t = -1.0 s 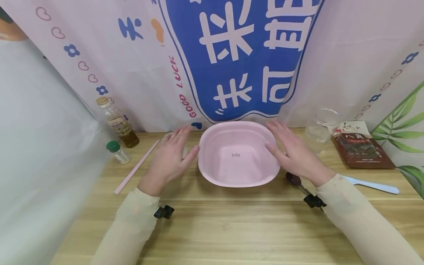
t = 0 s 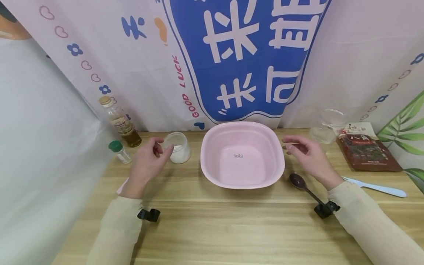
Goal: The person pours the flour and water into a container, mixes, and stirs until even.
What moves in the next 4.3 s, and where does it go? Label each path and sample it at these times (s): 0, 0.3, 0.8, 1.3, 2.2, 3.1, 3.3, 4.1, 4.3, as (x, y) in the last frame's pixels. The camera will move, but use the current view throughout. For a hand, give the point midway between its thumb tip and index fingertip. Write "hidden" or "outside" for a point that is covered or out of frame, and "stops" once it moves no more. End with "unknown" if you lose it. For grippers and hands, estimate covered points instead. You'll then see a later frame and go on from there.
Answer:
small clear flour jar: (177, 148) (177, 148) (178, 147) (177, 147) (179, 136) (203, 135) (207, 135) (222, 140) (224, 142)
left hand: (163, 143) (161, 144) (168, 144) (171, 143) (174, 132) (199, 135) (204, 136) (219, 141) (222, 143)

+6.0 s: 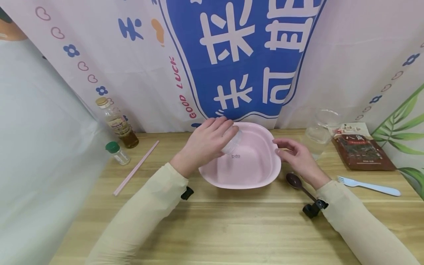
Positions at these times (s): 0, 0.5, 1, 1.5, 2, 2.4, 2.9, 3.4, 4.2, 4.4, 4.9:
small clear flour jar: (231, 143) (231, 144) (231, 145) (231, 145) (231, 147) (231, 147) (233, 149) stops
left hand: (225, 142) (225, 143) (225, 144) (224, 141) (226, 147) (226, 147) (228, 147) (228, 149) stops

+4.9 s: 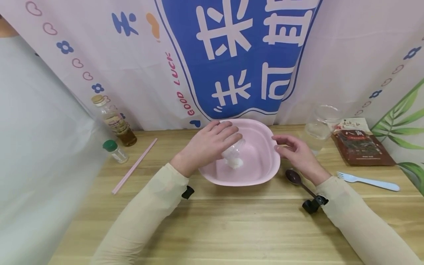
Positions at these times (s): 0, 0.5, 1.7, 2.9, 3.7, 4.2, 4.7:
small clear flour jar: (231, 149) (222, 144) (209, 133) (164, 141) (167, 149) stops
left hand: (226, 148) (221, 144) (203, 133) (154, 138) (159, 146) (152, 142) (145, 138)

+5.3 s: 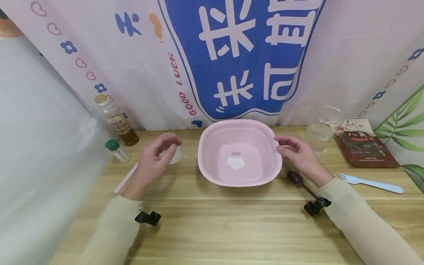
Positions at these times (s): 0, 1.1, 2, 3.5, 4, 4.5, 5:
tall clear water cup: (321, 129) (321, 129) (321, 129) (321, 132) (320, 132) (319, 135) (315, 135)
left hand: (172, 143) (198, 148) stops
right hand: (269, 143) (270, 144) (297, 144) (310, 129) (311, 130) (311, 137) (306, 134)

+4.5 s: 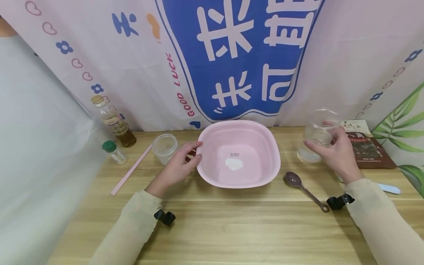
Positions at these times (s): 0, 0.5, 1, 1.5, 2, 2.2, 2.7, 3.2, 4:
tall clear water cup: (317, 135) (313, 136) (303, 137) (297, 139) (292, 140) (292, 140) stops
right hand: (309, 138) (304, 135) (296, 138) (292, 141) (290, 143) (289, 143) (287, 143) stops

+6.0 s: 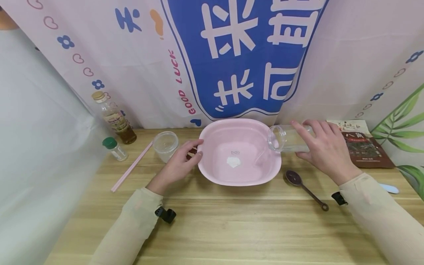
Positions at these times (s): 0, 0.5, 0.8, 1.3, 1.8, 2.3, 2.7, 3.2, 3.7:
tall clear water cup: (291, 139) (291, 139) (290, 139) (290, 138) (292, 136) (302, 128) (316, 127) (322, 129) (321, 131)
right hand: (287, 138) (286, 138) (286, 139) (286, 138) (288, 136) (296, 129) (306, 129) (312, 123) (311, 126)

